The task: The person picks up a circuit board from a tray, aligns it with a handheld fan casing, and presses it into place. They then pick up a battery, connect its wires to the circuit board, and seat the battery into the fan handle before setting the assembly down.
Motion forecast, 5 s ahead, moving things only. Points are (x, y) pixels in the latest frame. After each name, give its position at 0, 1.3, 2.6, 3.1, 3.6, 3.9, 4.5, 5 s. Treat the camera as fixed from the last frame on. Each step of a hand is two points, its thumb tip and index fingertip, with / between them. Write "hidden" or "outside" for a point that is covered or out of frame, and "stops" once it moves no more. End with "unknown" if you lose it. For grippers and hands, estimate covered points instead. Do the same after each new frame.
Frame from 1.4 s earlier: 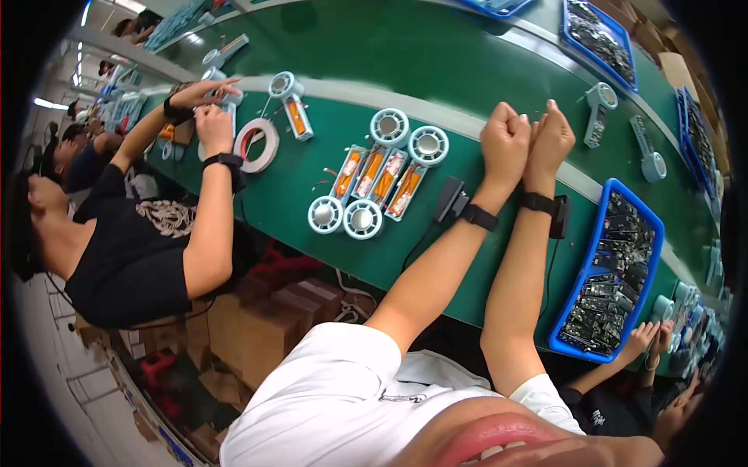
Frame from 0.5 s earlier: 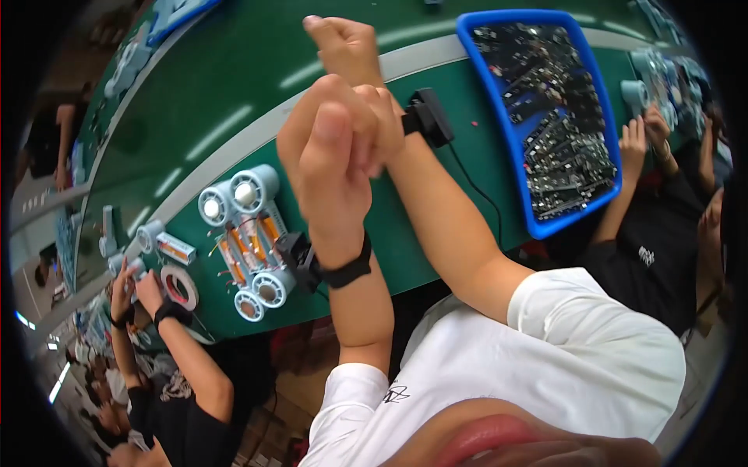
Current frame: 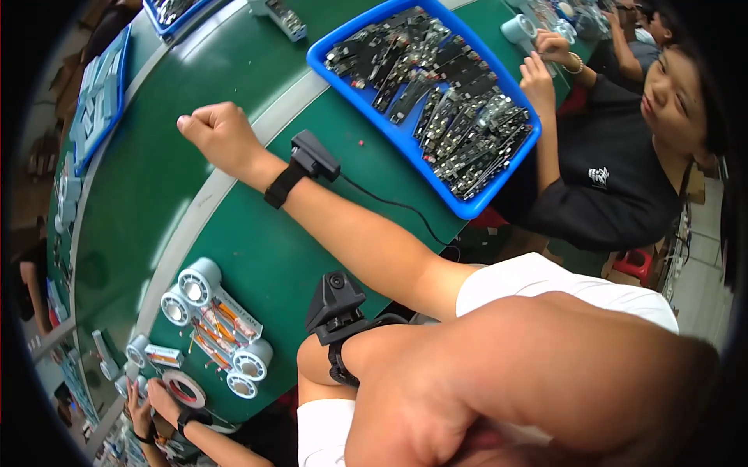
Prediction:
light blue handheld fan casing with orange battery: (219, 302) (219, 302) (213, 269) (286, 244) (316, 304) stops
narrow black circuit board: hidden hidden hidden (410, 68) (371, 306) (326, 317) (295, 287) (298, 286)
left hand: (154, 384)/(162, 377) (240, 452)/(242, 445) (224, 270)/(204, 286) (300, 234)/(280, 255) (389, 311)/(340, 285) (328, 307)/(310, 288) (286, 286)/(279, 262) (291, 286)/(286, 272)
right hand: (181, 119)/(215, 138) (207, 74)/(226, 86) (418, 90)/(425, 74) (393, 71)/(405, 59) (370, 304)/(364, 287) (330, 288)/(311, 271) (300, 263)/(287, 257) (299, 284)/(303, 279)

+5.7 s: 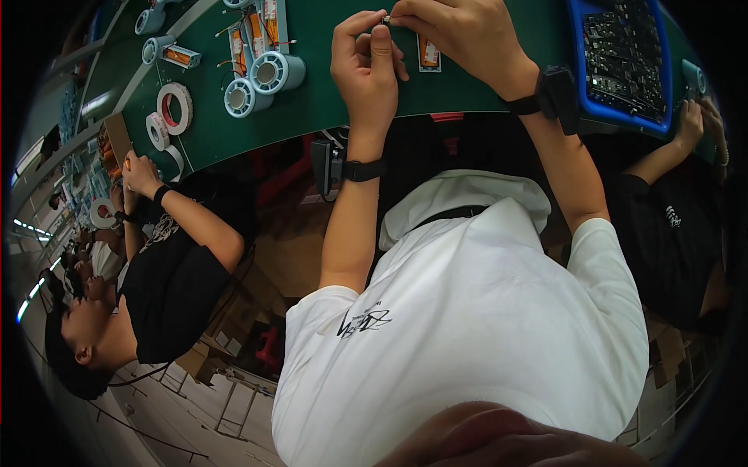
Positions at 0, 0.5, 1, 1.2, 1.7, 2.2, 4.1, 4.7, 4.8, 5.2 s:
left hand: (381, 27)/(379, 16) (392, 26)/(395, 19) (388, 22)/(393, 19) (388, 21)/(393, 18) (385, 20)/(391, 16) (384, 19)/(389, 13) (382, 25)/(386, 20) stops
right hand: (405, 21)/(414, 15) (419, 24)/(425, 15) (442, 37)/(439, 10) (455, 17)/(454, 4) (427, 7)/outside (400, 20)/(404, 13) (408, 25)/(408, 14) (396, 23)/(399, 10) (398, 23)/(400, 10) (406, 21)/(403, 10)

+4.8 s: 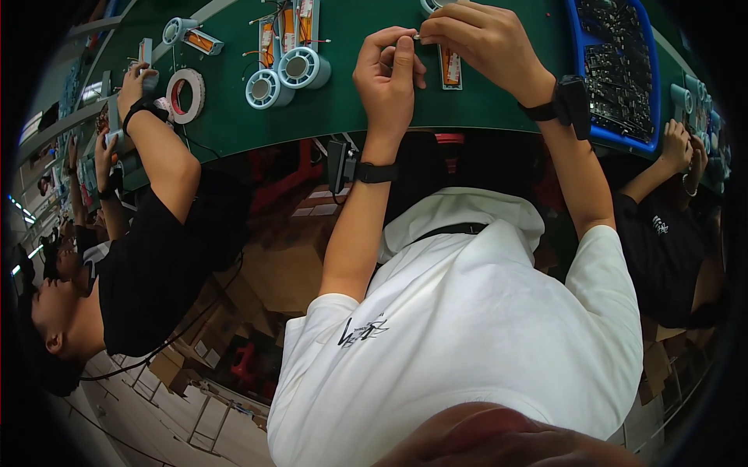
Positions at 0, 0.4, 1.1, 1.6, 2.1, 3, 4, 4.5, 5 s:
narrow black circuit board: (410, 51) (410, 51) (407, 53) (415, 55) (415, 53) (415, 53) (410, 47) (403, 37) (399, 49)
right hand: (429, 39)/(434, 27) (433, 39)/(432, 29) (432, 37)/(436, 29) (439, 41)/(439, 33) (444, 43)/(440, 32) (434, 39)/(442, 30) (428, 38)/(430, 28) (428, 27)/(432, 21) (423, 33)/(433, 32)

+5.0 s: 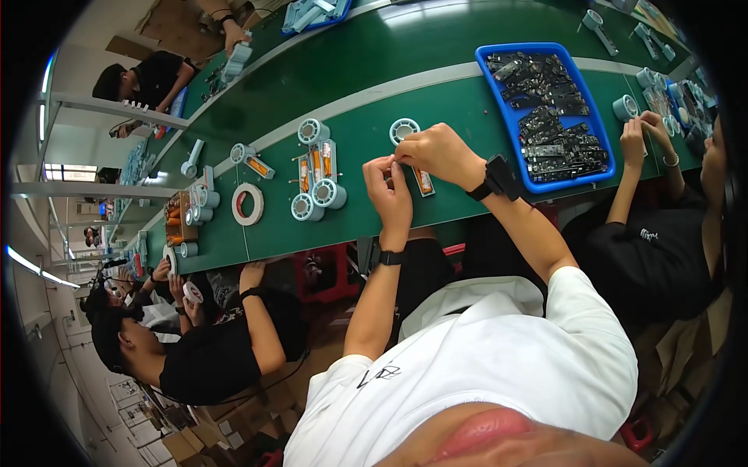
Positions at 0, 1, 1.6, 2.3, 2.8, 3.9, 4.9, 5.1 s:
narrow black circuit board: (390, 173) (405, 166) (405, 169) (406, 166) (406, 165) (403, 166) (400, 158) (399, 156)
left hand: (397, 165)/(395, 162) (409, 159)/(406, 154) (412, 160)/(406, 154) (409, 162)/(402, 157) (408, 161)/(403, 157) (407, 158)/(398, 154) (400, 158)/(397, 152) (400, 155)/(396, 149)
right hand: (401, 158)/(408, 156) (421, 154)/(417, 147) (419, 157)/(415, 149) (430, 171)/(417, 156) (423, 171)/(416, 151) (427, 170)/(420, 142) (409, 165)/(417, 118) (407, 163)/(414, 116)

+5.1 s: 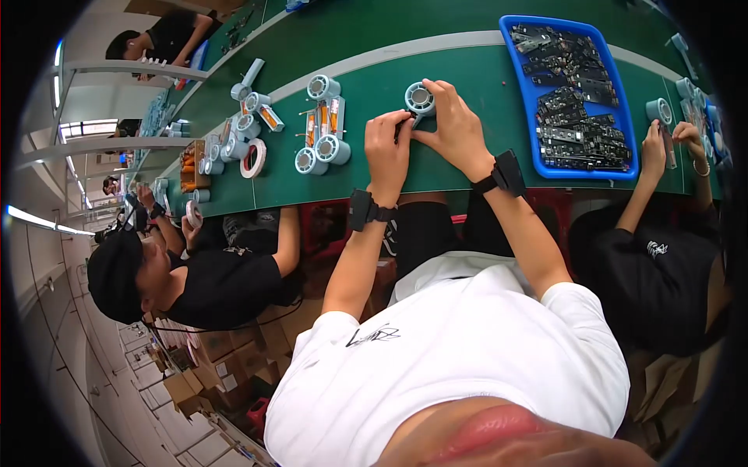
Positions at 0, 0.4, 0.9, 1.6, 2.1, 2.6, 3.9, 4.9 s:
light blue handheld fan casing with orange battery: (416, 113) (419, 117) (419, 117) (399, 2) (417, 18) stops
light blue handheld fan casing with orange battery: (333, 134) (333, 134) (333, 134) (333, 134) (342, 132) (351, 130) (409, 109) (409, 109)
left hand: (410, 122)/(407, 116) (416, 123)/(412, 116) (416, 137)/(419, 130) (409, 14)/(410, 5) (371, 119)/(352, 95) (361, 148)/(343, 128) (405, 146)/(387, 119) (407, 130)/(402, 118)
right hand: (418, 130)/(428, 84) (420, 132)/(430, 86) (433, 132)/(431, 88) (469, 169)/(463, 138) (570, 126)/(567, 100) (565, 91)/(564, 74) (424, 143)/(413, 131) (404, 117)/(403, 110)

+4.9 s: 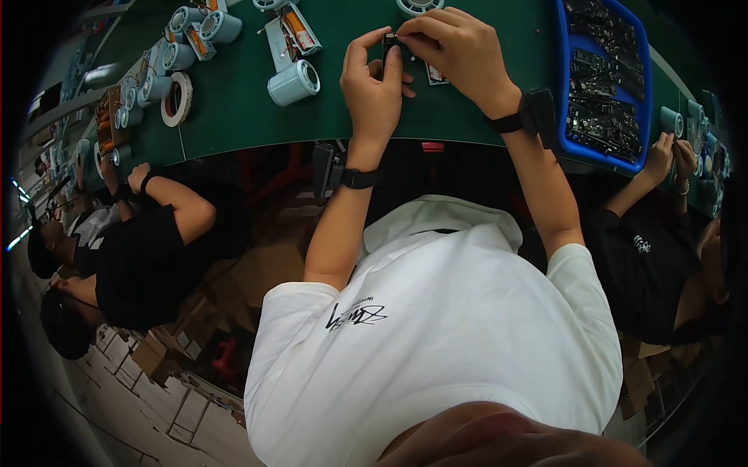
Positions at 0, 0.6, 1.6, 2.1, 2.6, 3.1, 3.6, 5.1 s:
right hand: (403, 37)/(404, 27) (404, 39)/(405, 31) (425, 41)/(418, 27) (422, 33)/(412, 22) (412, 38)/(406, 29) (401, 38)/(407, 35) (411, 35)/(412, 33) (409, 41)/(400, 29)

